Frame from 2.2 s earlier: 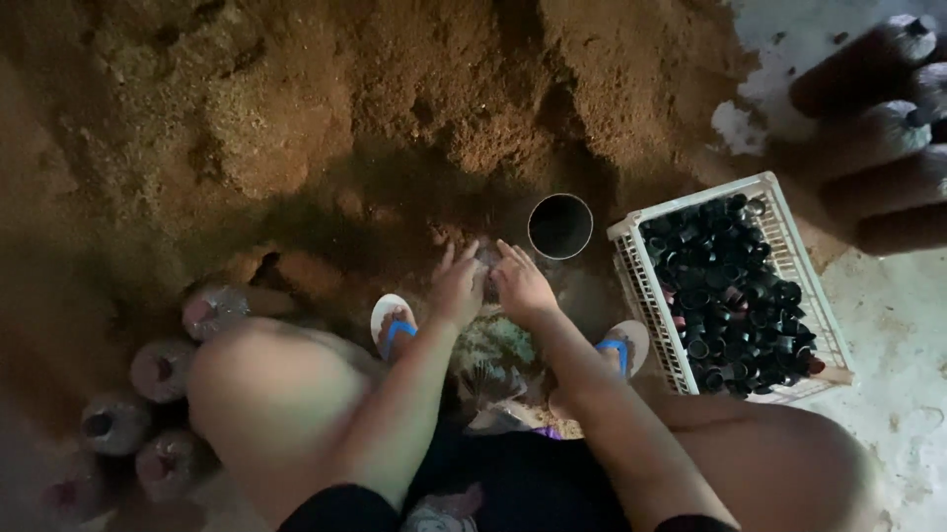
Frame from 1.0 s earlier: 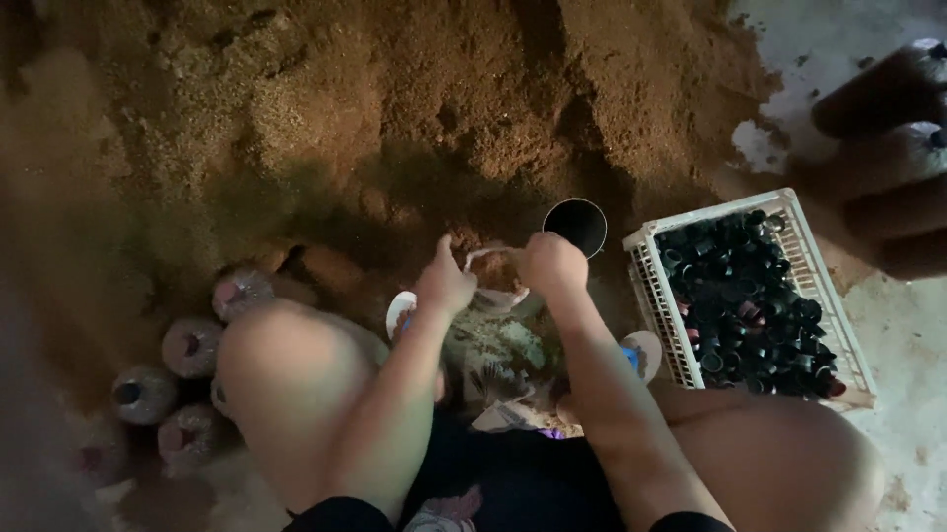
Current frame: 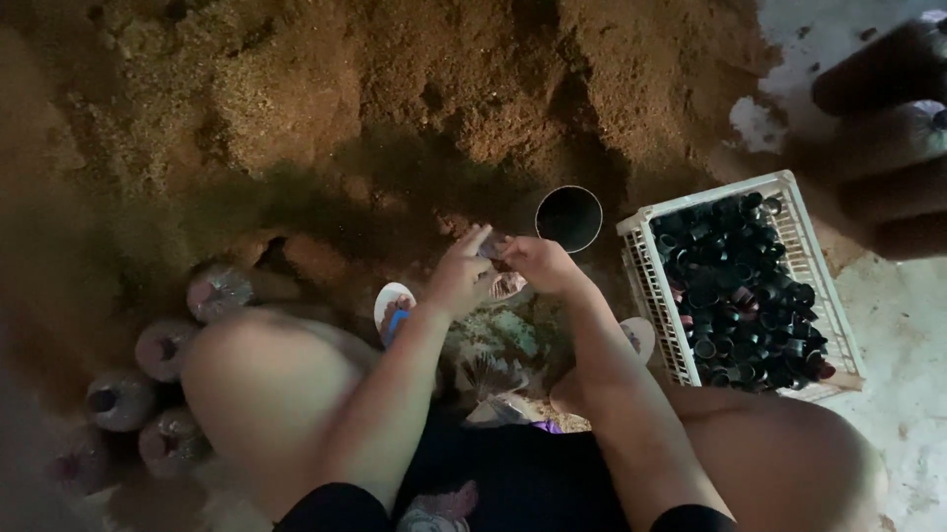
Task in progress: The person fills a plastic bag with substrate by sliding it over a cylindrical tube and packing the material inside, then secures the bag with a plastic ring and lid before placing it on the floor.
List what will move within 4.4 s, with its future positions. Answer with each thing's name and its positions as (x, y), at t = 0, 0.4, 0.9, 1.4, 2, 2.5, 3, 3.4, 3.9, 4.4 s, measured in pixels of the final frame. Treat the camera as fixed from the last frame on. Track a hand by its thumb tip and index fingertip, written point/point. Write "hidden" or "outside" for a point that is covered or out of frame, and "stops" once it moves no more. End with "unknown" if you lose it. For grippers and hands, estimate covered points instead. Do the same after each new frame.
left hand: (494, 272)/(490, 277) (491, 262)/(490, 269) (490, 269)/(490, 270) (493, 273)/(490, 243) (495, 249)/(506, 237) (497, 253)/(505, 241) (494, 270)/(495, 261) (482, 240)/(484, 235) (489, 303)/(497, 264) (493, 272)/(498, 274)
right hand: (509, 262)/(507, 258) (501, 291)/(517, 226) (497, 278)/(508, 240) (502, 265)/(503, 242) (517, 239)/(514, 238) (512, 249)/(512, 249) (504, 265)/(511, 260) (520, 263)/(520, 247) (510, 314)/(524, 239) (495, 284)/(502, 250)

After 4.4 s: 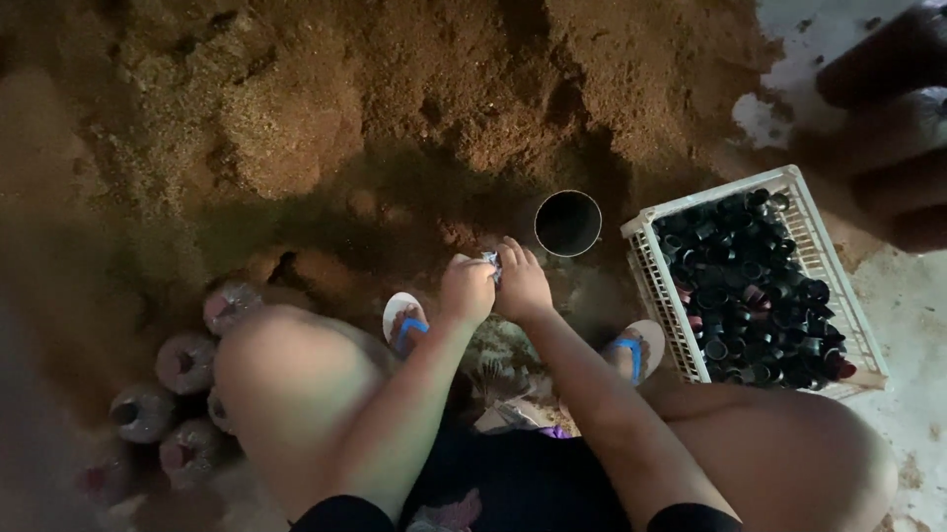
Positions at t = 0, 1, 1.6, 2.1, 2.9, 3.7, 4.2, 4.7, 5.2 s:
clear plastic bag filled with substrate: (493, 270) (489, 271) (485, 269) (472, 274) (496, 256) (500, 266) (503, 271) (495, 272) (494, 270)
left hand: (490, 273)/(495, 274) (481, 269)/(489, 244) (486, 280)/(485, 285) (458, 252)/(455, 254) (438, 259)/(440, 259) (459, 239)/(462, 263) (478, 283)/(501, 269) (488, 271)/(484, 283) (490, 277)/(492, 262)
right hand: (493, 284)/(499, 250) (486, 280)/(492, 249) (491, 280)/(483, 240) (474, 268)/(473, 247) (500, 235)/(498, 227) (489, 299)/(534, 238) (503, 310)/(522, 230) (491, 283)/(484, 258) (480, 279)/(478, 241)

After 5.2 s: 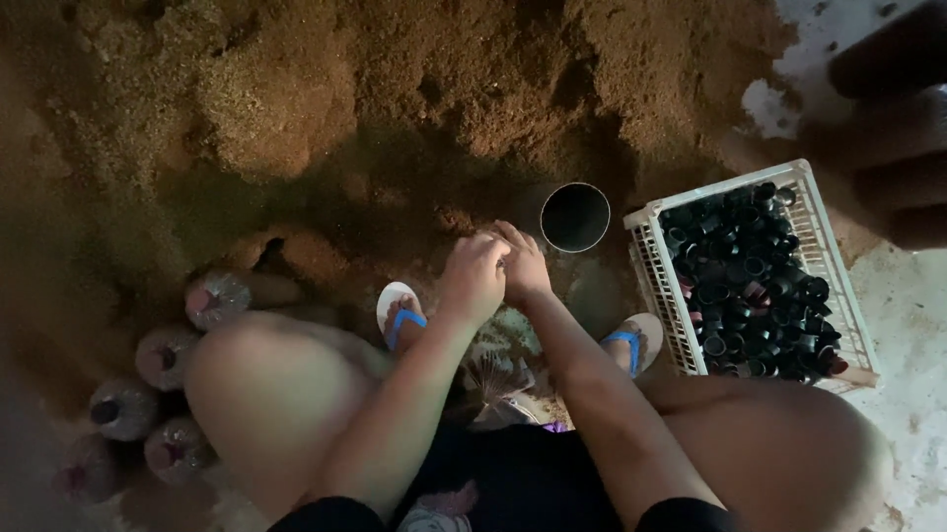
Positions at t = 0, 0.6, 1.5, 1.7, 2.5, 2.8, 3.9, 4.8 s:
clear plastic bag filled with substrate: (500, 265) (500, 263) (492, 255) (498, 249) (485, 264) (481, 261) (521, 284) (521, 284)
left hand: (495, 271)/(498, 256) (497, 266)/(493, 276) (448, 241)/(440, 242) (449, 250)/(436, 248) (441, 236)/(442, 251) (450, 238)/(454, 256) (635, 260)/(632, 259) (752, 321)/(744, 315)
right hand: (484, 271)/(483, 232) (494, 267)/(485, 232) (496, 225)/(493, 223) (497, 219)/(497, 216) (487, 229)/(490, 221) (476, 236)/(480, 223) (669, 259)/(673, 258) (761, 333)/(785, 329)

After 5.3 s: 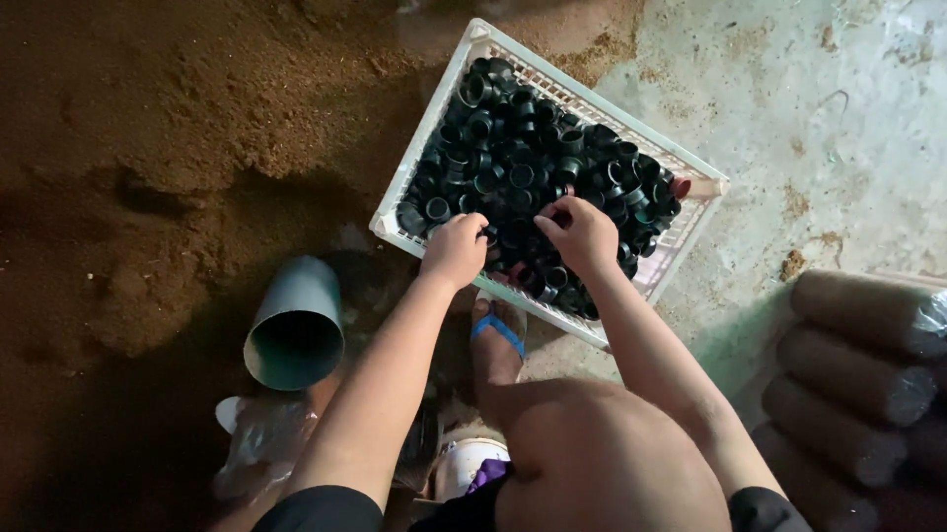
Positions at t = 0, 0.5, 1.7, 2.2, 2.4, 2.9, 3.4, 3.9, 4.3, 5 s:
clear plastic bag filled with substrate: (275, 436) (275, 436) (275, 436) (275, 436) (275, 436) (232, 386) (202, 403) (220, 395) (235, 398) (240, 380)
black plastic ring: (487, 232) (485, 236) (125, 367) (154, 445) (168, 440) (195, 426) (220, 412) hidden hidden hidden
black plastic lid: hidden (539, 232) hidden (201, 421) (220, 390) (247, 383) (256, 376) (264, 369) (238, 394) (243, 383)
left hand: (482, 239)/(484, 226) (486, 244)/(487, 231) (143, 374)/(147, 343) (160, 447)/(182, 429) (179, 433)/(173, 419) (225, 405)/(216, 381) (200, 419)/(202, 439) (217, 467)/(124, 419) (270, 419)/(169, 389) (256, 385)/(187, 362)
right hand: (541, 222)/(555, 209) (535, 233)/(535, 221) (167, 370)/(115, 341) (201, 452)/(166, 403) (224, 411)/(209, 382) (245, 407)/(202, 356) (219, 422)/(205, 390) (252, 383)/(255, 369) (236, 410)/(245, 393) (242, 388)/(256, 379)

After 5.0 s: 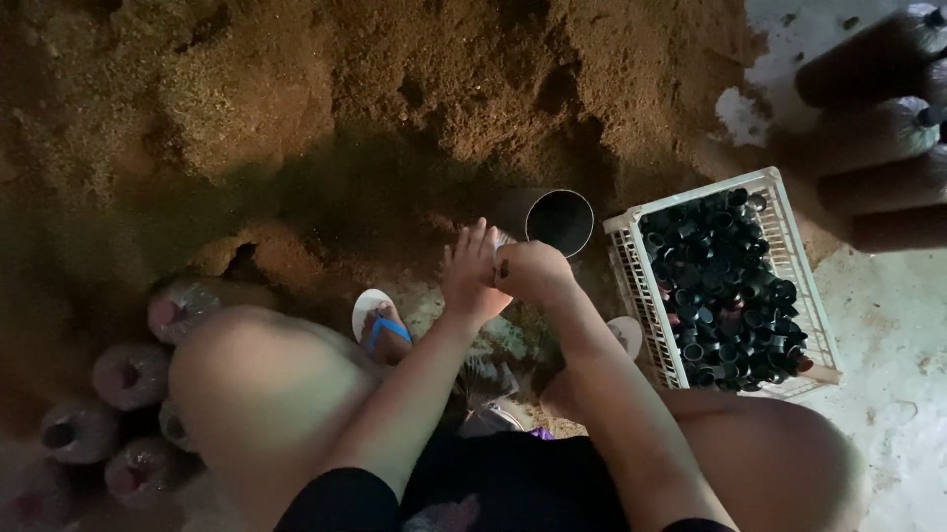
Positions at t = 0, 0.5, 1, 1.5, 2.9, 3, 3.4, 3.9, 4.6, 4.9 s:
clear plastic bag filled with substrate: (497, 266) (507, 269) (498, 267) (493, 269) (516, 276) (514, 277) (511, 281) (510, 277) (505, 276) (502, 272)
black plastic ring: hidden hidden hidden hidden hidden hidden (529, 259) (520, 263) (508, 268) (505, 267)
black plastic lid: (503, 269) (523, 266) (510, 271) (501, 270) hidden hidden hidden hidden hidden hidden
left hand: (512, 277)/(492, 229) (517, 267)/(511, 250) (509, 277)/(492, 225) (510, 281)/(498, 224) (526, 262)/(518, 264) (518, 267)/(516, 263) (514, 271)/(515, 243) (509, 275)/(514, 259) (514, 277)/(508, 247) (517, 286)/(494, 232)
right hand: (502, 271)/(510, 274) (509, 280)/(503, 246) (501, 272)/(502, 260) (495, 272)/(500, 270) (533, 248)/(541, 247) (525, 252)/(531, 252) (513, 253)/(520, 249) (509, 265)/(516, 249) (497, 276)/(503, 255) (495, 277)/(500, 257)

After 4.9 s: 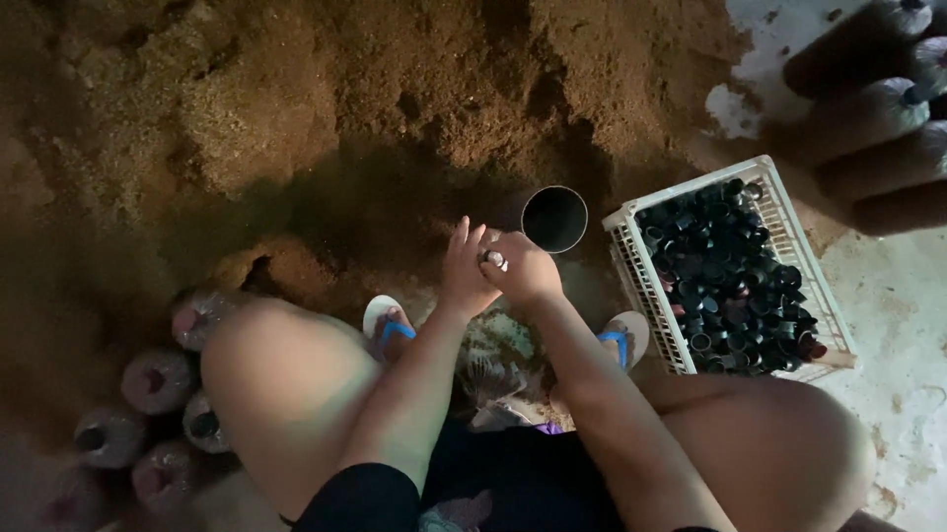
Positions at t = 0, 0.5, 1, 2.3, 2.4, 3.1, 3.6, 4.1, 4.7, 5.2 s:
left hand: (508, 278)/(482, 227) (495, 278)/(484, 245) (496, 270)/(487, 257) (495, 272)/(495, 243) (495, 273)/(495, 247) (496, 271)/(491, 252) (495, 268)/(495, 253) (501, 267)/(495, 252) (497, 265)/(492, 248) (499, 268)/(492, 244)
right hand: (484, 269)/(488, 249) (485, 269)/(487, 251) (492, 265)/(515, 265) (492, 268)/(509, 264) (488, 263)/(506, 260) (491, 261)/(507, 269) (493, 270)/(508, 270) (486, 250)/(512, 264) (489, 258)/(504, 262) (504, 259)/(506, 265)

